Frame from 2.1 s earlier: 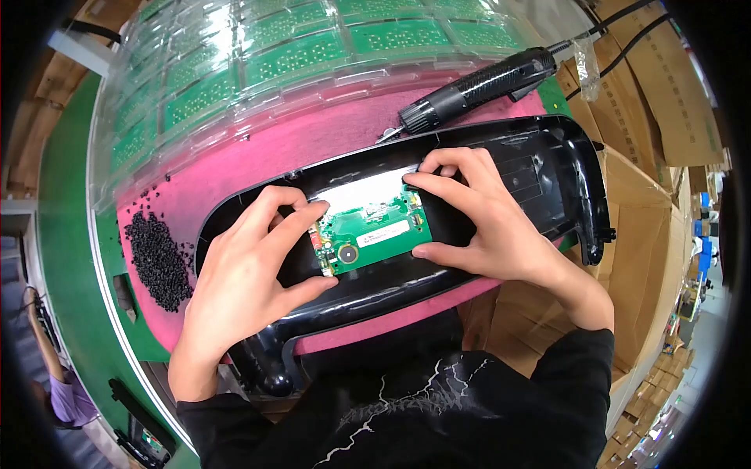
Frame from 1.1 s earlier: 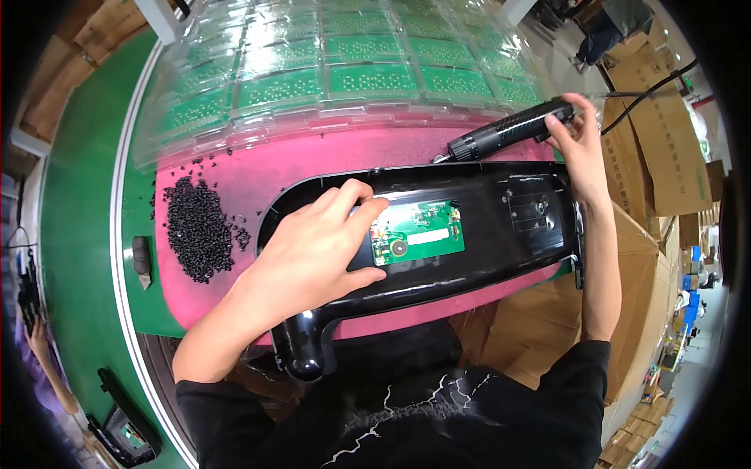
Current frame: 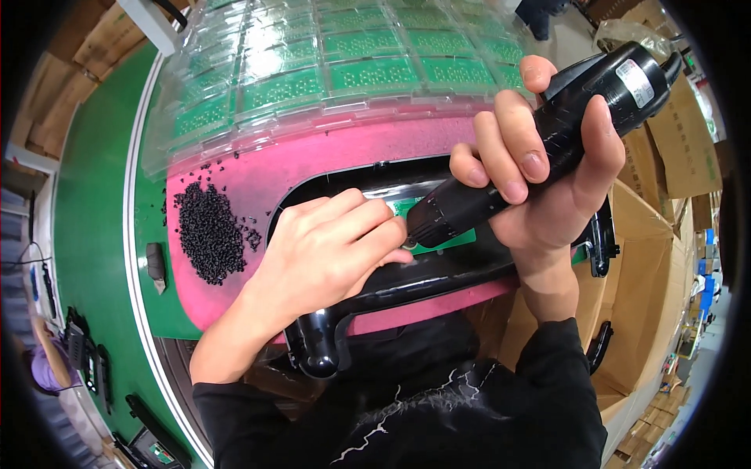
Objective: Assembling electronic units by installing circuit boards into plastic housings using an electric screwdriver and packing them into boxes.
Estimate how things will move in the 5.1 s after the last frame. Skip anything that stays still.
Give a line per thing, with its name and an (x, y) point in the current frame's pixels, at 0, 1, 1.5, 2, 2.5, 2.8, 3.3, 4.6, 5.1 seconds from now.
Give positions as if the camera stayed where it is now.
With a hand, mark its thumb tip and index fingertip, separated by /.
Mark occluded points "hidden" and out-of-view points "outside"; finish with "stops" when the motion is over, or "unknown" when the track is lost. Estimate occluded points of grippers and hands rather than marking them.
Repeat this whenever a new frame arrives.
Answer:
black electric screwdriver: (546, 143) (563, 212) (603, 208) (592, 155) (568, 147) (604, 218) (604, 247) (567, 208) (547, 150)
left hand: (402, 258)/(389, 234) (401, 249)/(397, 232) (391, 243)/(387, 234) (393, 255)/(385, 245) (396, 251)/(390, 237) (405, 252)/(397, 239) (397, 247)/(398, 233) (391, 228)/(382, 217) (375, 215)/(371, 201)
right hand: (607, 96)/(530, 65) (677, 245)/(636, 159) (673, 275)/(646, 173) (570, 166)/(541, 126) (518, 163)/(506, 121) (667, 264)/(608, 167) (676, 335)/(660, 211) (658, 262)/(577, 136) (463, 189)/(450, 127)

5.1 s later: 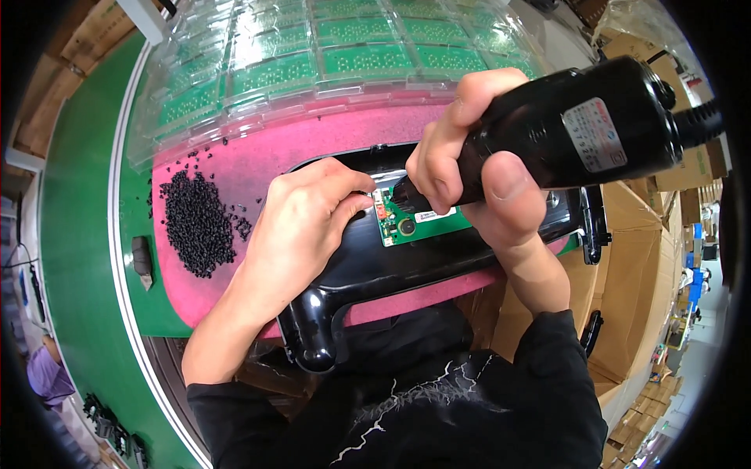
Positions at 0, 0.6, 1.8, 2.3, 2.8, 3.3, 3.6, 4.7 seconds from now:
black electric screwdriver: (546, 135) (499, 98) (559, 197) (542, 181) (582, 236) (589, 174) (591, 171) (481, 95)
left hand: (369, 200)/(365, 186) (375, 212)/(364, 203) (392, 206)/(365, 210) (380, 218)/(369, 209) (394, 251)/(402, 219) (379, 252)/(394, 194) (376, 231)/(389, 180) (73, 247)/(67, 237)
right hand: (467, 167)/(452, 107) (420, 139)/(415, 89) (547, 257)/(486, 159) (494, 268)/(431, 167) (656, 314)/(621, 199) (602, 187)/(557, 143) (597, 196)/(537, 142) (638, 252)/(643, 270)

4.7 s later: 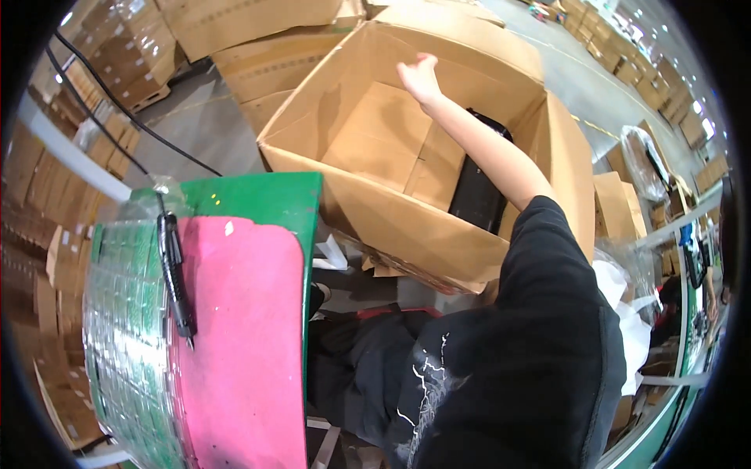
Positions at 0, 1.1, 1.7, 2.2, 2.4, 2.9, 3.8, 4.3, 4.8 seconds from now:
black plastic housing: (481, 178) (330, 102) (265, 350) (272, 367) (278, 371) stops
green circuit board: hidden hidden hidden (110, 230) (121, 222) (122, 390) (261, 401) (246, 388) (249, 388)
left hand: outside outside/(165, 460) (222, 404)/(216, 409) (226, 404)/(219, 408) (224, 402)/(219, 405) (190, 422)/(141, 432) (284, 434)/(237, 405) (268, 420)/(228, 401) (273, 422)/(232, 403)
right hand: (401, 68)/(427, 59) (374, 155)/(385, 150) (165, 287)/(167, 280) (124, 215)/(120, 219) (123, 208)/(112, 214) (161, 364)/(125, 376) (267, 357)/(264, 360) (276, 360)/(230, 353) (279, 358)/(233, 353)

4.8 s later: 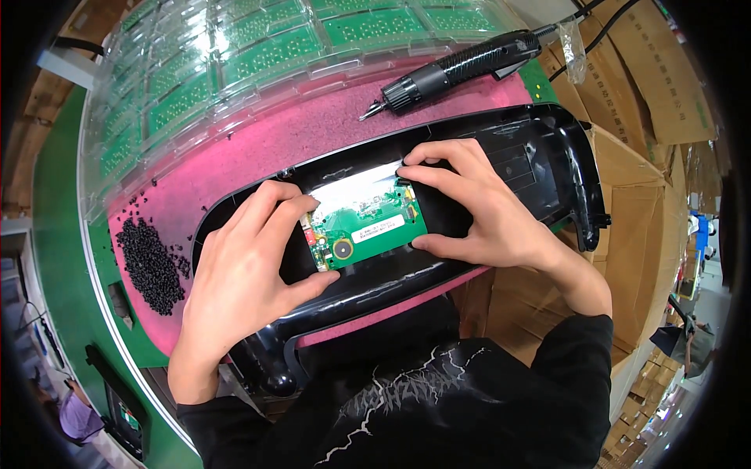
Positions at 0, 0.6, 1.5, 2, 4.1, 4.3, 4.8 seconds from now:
black electric screwdriver: (461, 70) (461, 70) (462, 38) (514, 40) (546, 168) (535, 149) (369, 416)
green circuit board: (365, 222) (356, 228) (348, 239) stops
left hand: (317, 275)/(310, 204) (329, 277)/(314, 207) (196, 201)/(192, 196) (197, 208)/(193, 198) (277, 260)/(311, 240) (276, 260)/(309, 240) (325, 281)/(324, 245)
right hand: (429, 236)/(409, 172) (438, 238)/(415, 168) (462, 26)/outside (535, 35)/outside (554, 225)/(441, 111) (509, 212)/(421, 97) unknown

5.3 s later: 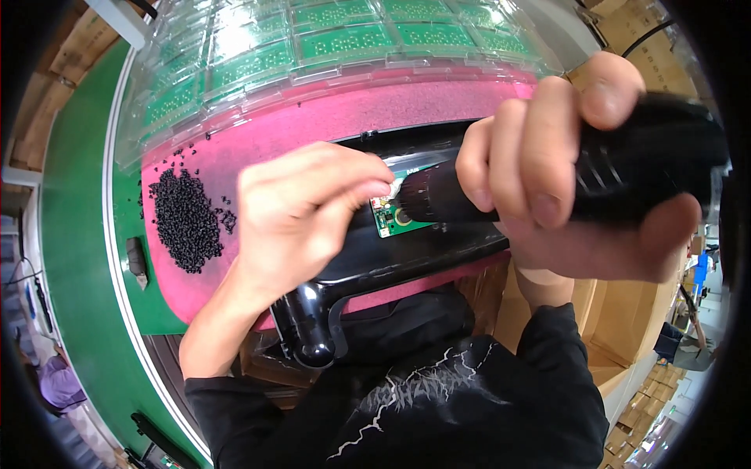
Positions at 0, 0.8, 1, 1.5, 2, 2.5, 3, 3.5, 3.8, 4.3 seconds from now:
black electric screwdriver: (569, 170) (503, 86) (542, 125) (578, 197) (552, 181) (537, 177) (582, 211) (593, 231) (600, 226) (593, 162)
left hand: (371, 180)/(378, 170) (356, 160)/(354, 156) (366, 181)/(361, 171) (383, 212)/(388, 196) (373, 165)/(360, 169) (377, 182)/(370, 172) (394, 217)/(389, 199) (402, 236)/(398, 220) (401, 253)/(409, 193) (370, 237)/(391, 164)
right hand: (668, 247)/(563, 81) (466, 129)/(396, 74) (639, 187)/(483, 63) (693, 306)/(649, 157) (641, 248)/(501, 138) (542, 280)/(428, 154) (673, 344)/(645, 175) (672, 343)/(664, 219) (688, 271)/(619, 137) (652, 187)/(555, 113)

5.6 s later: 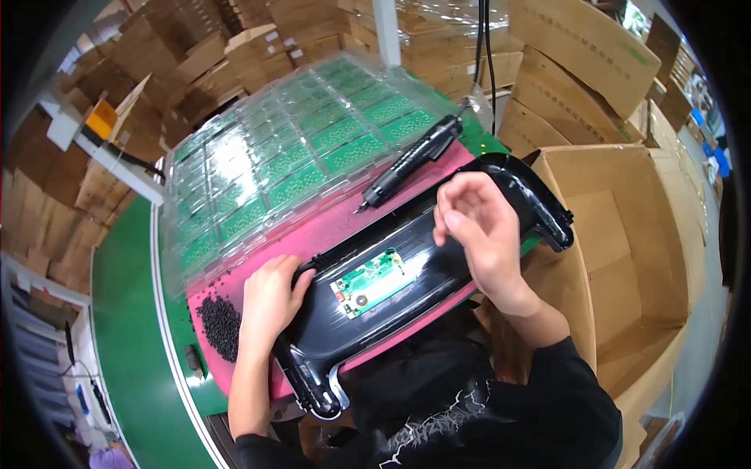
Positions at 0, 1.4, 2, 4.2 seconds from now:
black plastic housing: (399, 279) (158, 410) hidden hidden
green circuit board: (372, 283) (160, 429) hidden hidden
large open cardboard box: (610, 258) (610, 258) (603, 338) hidden
left hand: (305, 275)/(293, 272) (153, 432)/(145, 428) (201, 243)/(191, 207) (299, 193)/(310, 172)
right hand: (444, 218)/(445, 191) (502, 290)/(523, 275) (562, 291)/(571, 282) unknown

